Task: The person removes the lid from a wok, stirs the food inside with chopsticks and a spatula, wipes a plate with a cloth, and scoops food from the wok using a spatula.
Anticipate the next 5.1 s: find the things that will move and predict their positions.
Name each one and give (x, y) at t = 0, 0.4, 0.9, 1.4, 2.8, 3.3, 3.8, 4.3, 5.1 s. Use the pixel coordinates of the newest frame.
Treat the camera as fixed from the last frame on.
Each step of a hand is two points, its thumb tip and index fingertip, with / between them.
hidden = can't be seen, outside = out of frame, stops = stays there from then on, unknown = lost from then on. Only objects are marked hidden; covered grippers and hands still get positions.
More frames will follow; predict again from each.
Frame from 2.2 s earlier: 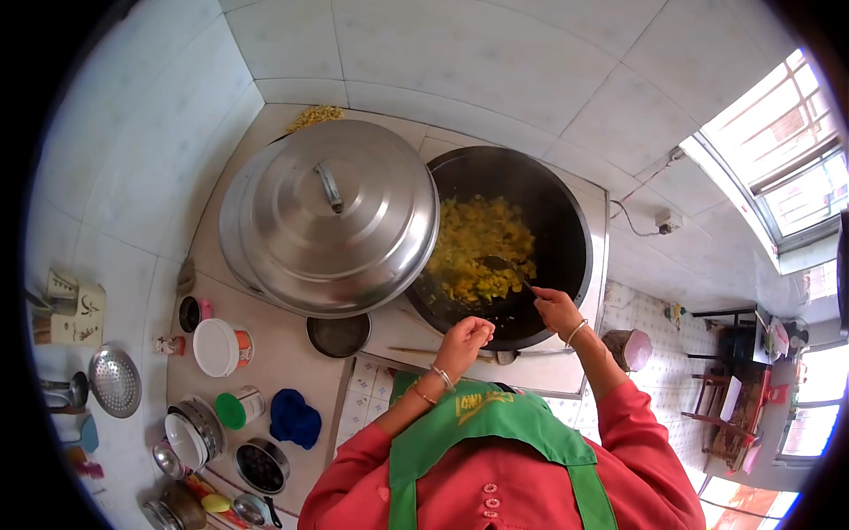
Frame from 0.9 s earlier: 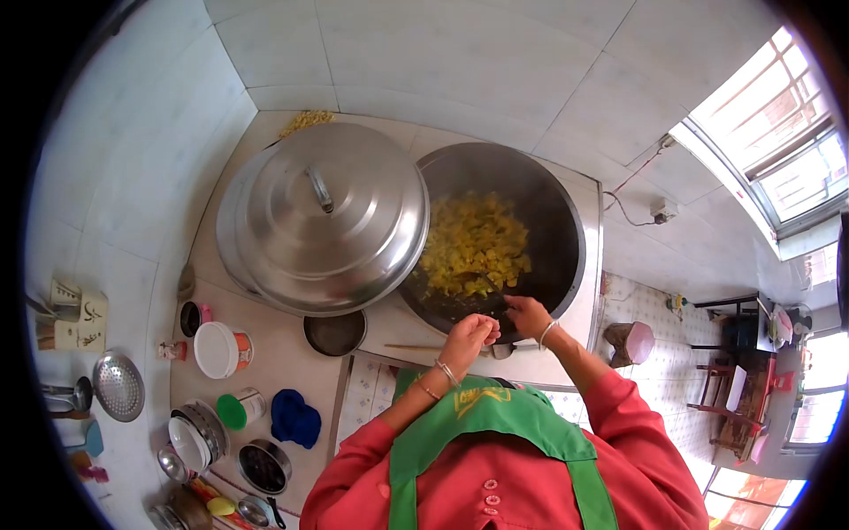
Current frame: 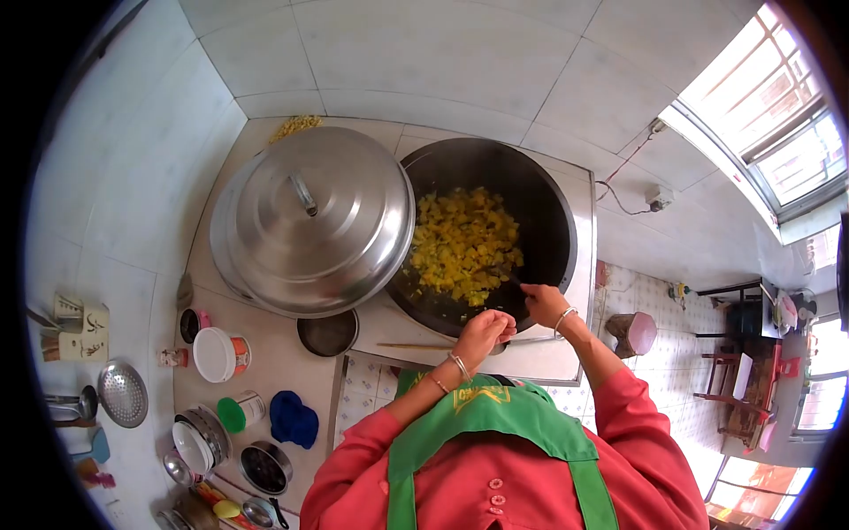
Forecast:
metal spatula: (511, 280) (510, 253) (512, 228) (507, 221) (468, 205) (455, 264) (518, 266) (537, 237) (473, 234)
left hand: (505, 318)/(512, 323) (504, 317)/(512, 321) (502, 311)/(510, 314) (502, 304)/(510, 309) (486, 303)/(496, 308) (490, 310)/(500, 314) (499, 315)/(508, 321) (500, 313)/(508, 318) (488, 273)/(495, 275)
right hand: (527, 298)/(521, 288) (527, 279)/(520, 267) (533, 259)/(525, 248) (530, 252)/(520, 238) (488, 233)/(479, 223) (488, 284)/(475, 272) (548, 281)/(536, 272) (562, 264)/(559, 263) (492, 245)/(491, 244)

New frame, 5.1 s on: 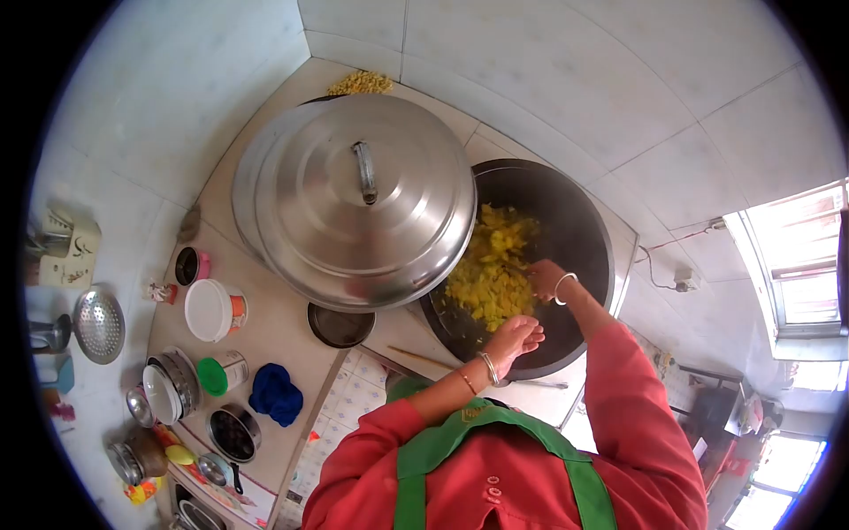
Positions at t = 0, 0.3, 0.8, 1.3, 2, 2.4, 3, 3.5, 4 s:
metal spatula: (519, 266) (564, 263) (532, 284) (538, 313) (559, 276) (550, 262) hidden hidden hidden
right hand: (534, 284)/(531, 282) (584, 283)/(581, 279) (553, 305)/(553, 305) (563, 319)/(560, 317) (570, 301)/(570, 301) (561, 294)/(561, 291) (555, 283)/(545, 267) (536, 291)/(533, 287) (556, 331)/(554, 328)

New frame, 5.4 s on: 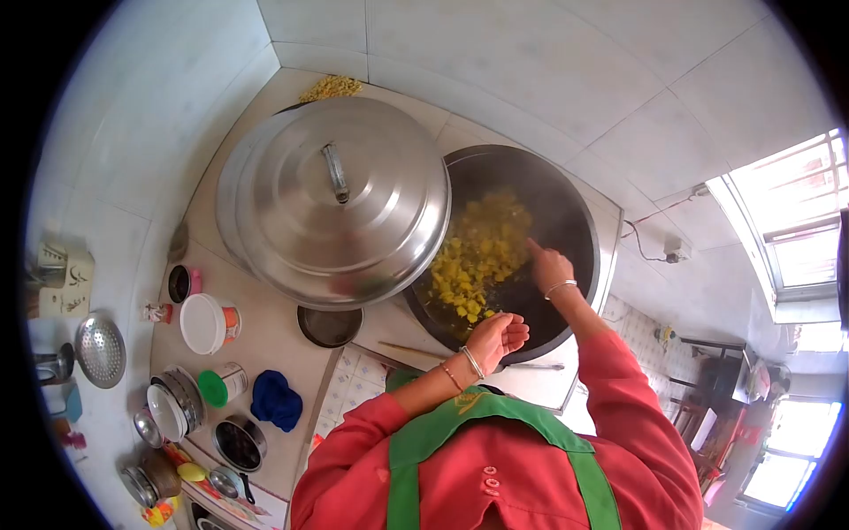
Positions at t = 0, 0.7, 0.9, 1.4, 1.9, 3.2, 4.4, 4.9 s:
metal spatula: (520, 236) (510, 277) (522, 290) (495, 293) (504, 280) (531, 215) (542, 264) (523, 288)
left hand: (508, 316)/(518, 321) (512, 324)/(522, 328) (507, 324)/(518, 329) (506, 324)/(516, 327) (502, 324)/(512, 328) (500, 322)/(510, 327) (484, 318)/(494, 322) (367, 253)/(375, 248)
right hand: (544, 264)/(535, 245) (534, 305)/(522, 284) (545, 319)/(533, 300) (521, 316)/(510, 299) (537, 317)/(526, 296) (545, 252)/(540, 231) (565, 297)/(553, 278) (539, 320)/(527, 306)

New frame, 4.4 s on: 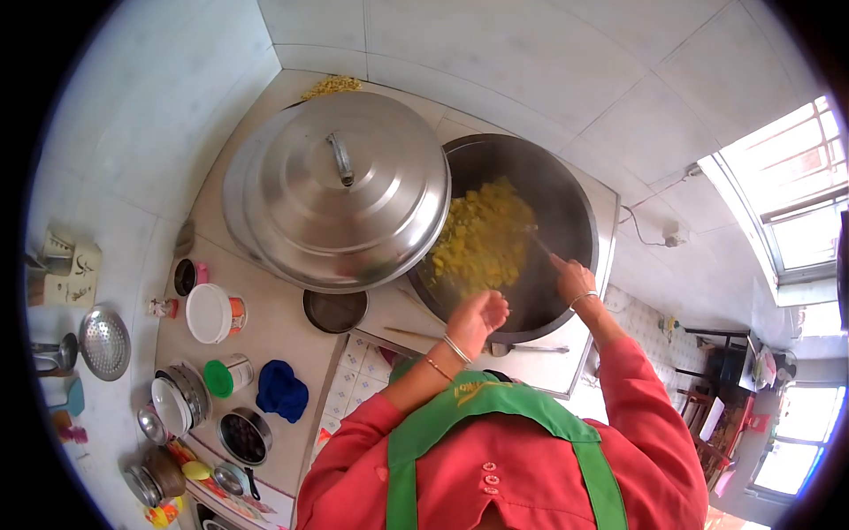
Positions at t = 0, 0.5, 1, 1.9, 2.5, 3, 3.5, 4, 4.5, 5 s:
metal spatula: (541, 245) (523, 268) (503, 293) (526, 312) stops
left hand: (486, 293)/(496, 297) (370, 226)/(379, 223) (357, 174)/(343, 160) (480, 278)/(474, 269) (429, 415)/(430, 393) outside outside (207, 492)/(208, 479) (164, 437)/(173, 428) (162, 431)/(168, 421)
right hand: (565, 275)/(552, 257) (540, 298)/(528, 286) (535, 310)/(519, 293) (521, 309)/(516, 292) (441, 418)/(424, 408) outside outside (185, 444)/(185, 440) (166, 370)/(171, 365) (168, 378)/(172, 382)

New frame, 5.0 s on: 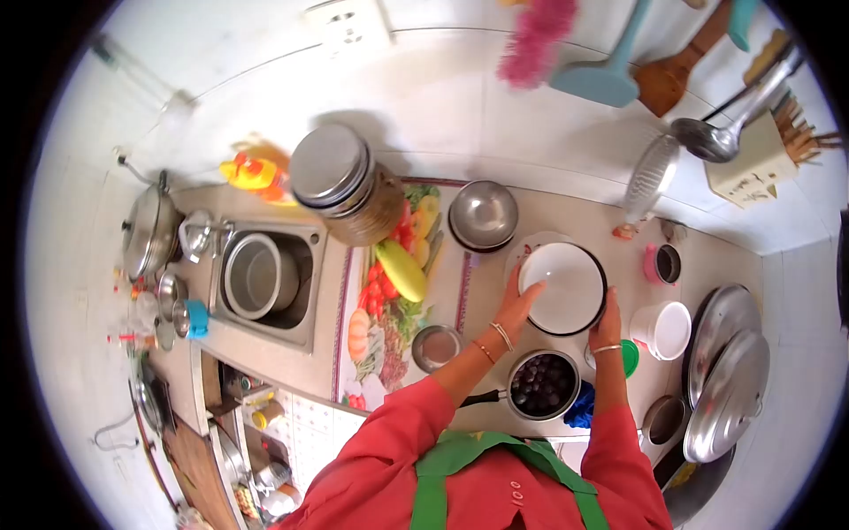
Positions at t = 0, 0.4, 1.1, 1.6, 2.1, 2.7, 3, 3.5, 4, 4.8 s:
stack of bowls with a white bowl on top: (562, 288) (492, 307) (341, 312) stops
white plate with red flowers: (533, 254) (533, 254) (533, 254) (533, 254) (543, 278) (541, 303) (567, 346) (606, 389) (615, 389) (616, 370)
blue cloth: (580, 408) (580, 408) (580, 408) (580, 408) (580, 408) (580, 408) (580, 408) (598, 399) (646, 420) (619, 381)
left hand: (543, 282)/(526, 264) (456, 331)/(435, 297) (310, 324)/(318, 311) (309, 316)/(318, 305) (491, 287)/(489, 276) (538, 331)/(547, 313) (563, 394)/(581, 374) (634, 455)/(641, 426) (643, 437)/(642, 421) (637, 408)/(635, 388)
right hand: (612, 288)/(594, 282) (551, 295)/(532, 287) (380, 284)/(376, 279) (411, 293)/(406, 289) (584, 278)/(597, 273) (618, 342)/(622, 336) (615, 427)/(618, 418) (585, 432)/(592, 424) (678, 435)/(682, 426) (641, 396)/(645, 385)

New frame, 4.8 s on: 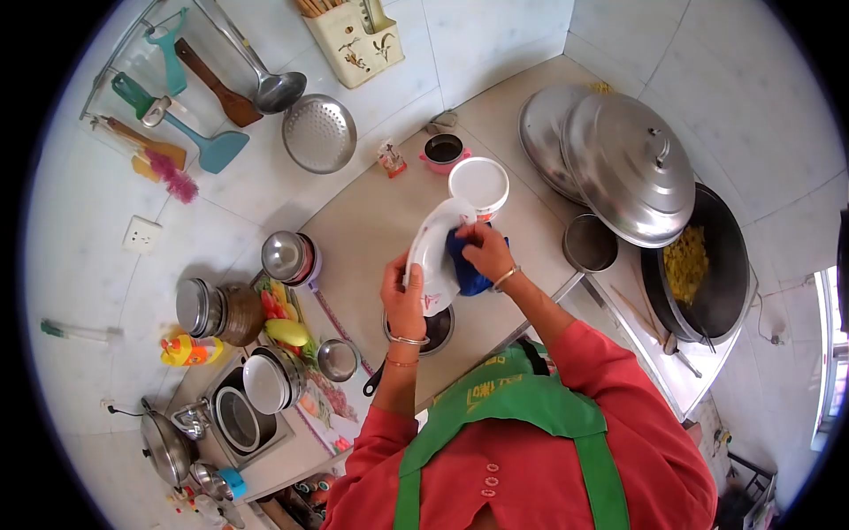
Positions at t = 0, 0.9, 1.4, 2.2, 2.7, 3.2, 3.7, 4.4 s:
large steel wok lid: (629, 167) (629, 167) (629, 167) (629, 167) (629, 167) (629, 167) (640, 156) (584, 136)
white plate with red flowers: (436, 257) (456, 266) (454, 246) (447, 250) (471, 233) (612, 239) (627, 215) (575, 172)
blue cloth: (467, 261) (499, 243) (499, 246) (498, 241) (482, 277) stops
left hand: (415, 266)/(411, 254) (410, 268)/(421, 254) (422, 268)/(417, 252) (419, 264)/(416, 244) (438, 248)/(449, 232) (588, 225)/(597, 222) (607, 198)/(614, 197) (554, 164)/(561, 160)
right hand: (466, 253)/(458, 242) (488, 221)/(483, 208) (491, 237)/(492, 229) (483, 244)/(487, 237) (533, 261)/(530, 253) (680, 179)/(677, 177) (668, 147)/(668, 146) (595, 103)/(596, 105)

